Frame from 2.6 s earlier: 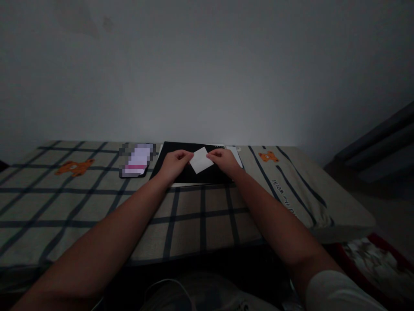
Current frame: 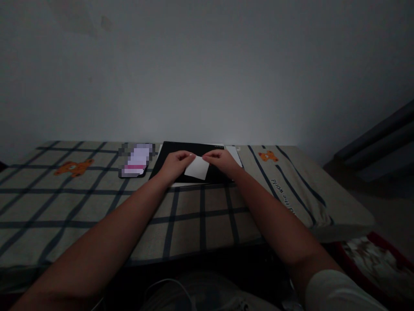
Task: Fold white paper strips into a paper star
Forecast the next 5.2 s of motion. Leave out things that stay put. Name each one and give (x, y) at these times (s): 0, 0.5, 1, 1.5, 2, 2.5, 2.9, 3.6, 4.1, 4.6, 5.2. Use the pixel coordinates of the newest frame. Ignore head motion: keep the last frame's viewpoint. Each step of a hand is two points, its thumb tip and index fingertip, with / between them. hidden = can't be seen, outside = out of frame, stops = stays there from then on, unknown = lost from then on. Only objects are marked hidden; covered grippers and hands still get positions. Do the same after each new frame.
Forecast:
left hand: (196, 157)/(195, 159) (199, 162)/(198, 162) (196, 162)/(197, 162) (192, 161)/(192, 160) (200, 162)/(200, 162) (200, 164)/(197, 167) (199, 164)/(198, 166) (197, 163)/(197, 163) (197, 159)/(198, 160) stops

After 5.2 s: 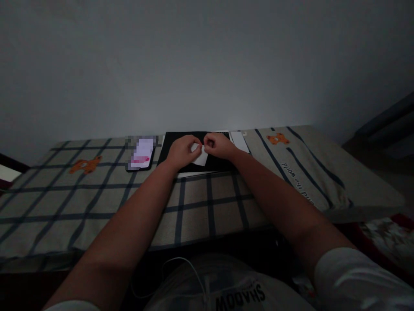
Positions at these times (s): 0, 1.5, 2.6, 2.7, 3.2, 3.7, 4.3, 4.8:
creased white paper: (201, 155) (200, 147) (200, 143) (200, 142) (200, 136) (199, 134) (201, 124) (202, 131)
left hand: (201, 147)/(200, 146) (200, 143)/(200, 143) (198, 141)/(197, 140) (198, 141)/(198, 141) (195, 138)/(196, 138) (196, 140)/(198, 139) (194, 137)/(193, 124) (193, 134)/(190, 124)
right hand: (207, 148)/(206, 147) (206, 143)/(205, 143) (206, 141)/(206, 140) (206, 140)/(206, 140) (207, 137)/(208, 136) (207, 135)/(209, 139) (208, 132)/(211, 134) (210, 129)/(213, 130)

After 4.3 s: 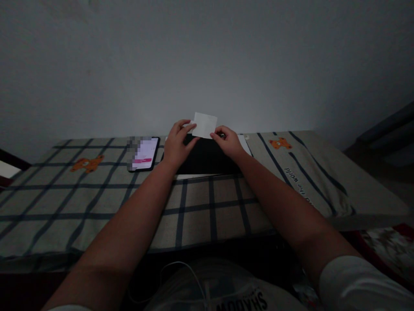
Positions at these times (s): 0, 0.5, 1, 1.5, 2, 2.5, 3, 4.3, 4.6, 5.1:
creased white paper: (204, 126) (205, 133) (205, 134) (204, 133) (206, 135) (204, 135) (201, 135) (204, 134) (206, 134) (208, 137)
left hand: (197, 139)/(197, 126) (197, 136)/(194, 126) (196, 136)/(194, 134) (198, 137)/(195, 132) (200, 137)/(200, 135) (200, 136)/(199, 136) (196, 135)/(198, 137) (190, 135)/(191, 135) stops
right hand: (212, 134)/(214, 136) (213, 132)/(216, 133) (212, 132)/(215, 129) (210, 135)/(212, 129) (208, 136)/(211, 129) (207, 137)/(210, 130) (207, 137)/(205, 131) (222, 134)/(219, 137) (224, 132)/(224, 138) (224, 133)/(223, 132)

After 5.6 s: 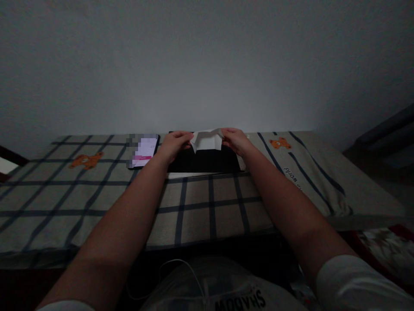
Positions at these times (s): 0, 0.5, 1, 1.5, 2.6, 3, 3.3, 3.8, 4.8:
creased white paper: (207, 140) (208, 144) (204, 157) (200, 143) (204, 147) (203, 146) (203, 147) (203, 149) (204, 143)
left hand: (193, 136)/(193, 136) (192, 140)/(196, 136) (205, 147)/(205, 149) (196, 136)/(196, 138) (199, 138)/(198, 139) (197, 137)/(196, 139) (195, 135)/(195, 138) (193, 132)/(193, 137) (197, 137)/(195, 138)
right hand: (219, 133)/(217, 132) (220, 134)/(219, 130) (211, 141)/(209, 136) (213, 133)/(212, 137) (212, 135)/(213, 137) (211, 136)/(211, 138) (211, 137)/(211, 140) (210, 139)/(210, 142) (212, 136)/(212, 138)

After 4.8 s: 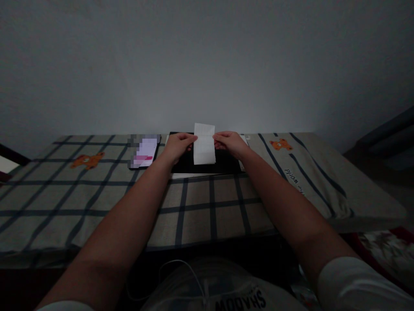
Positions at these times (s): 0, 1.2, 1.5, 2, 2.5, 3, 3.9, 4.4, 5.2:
creased white paper: (204, 143) (205, 138) (203, 136) (201, 136) (204, 133) (205, 131) (207, 129) (204, 137) (204, 148)

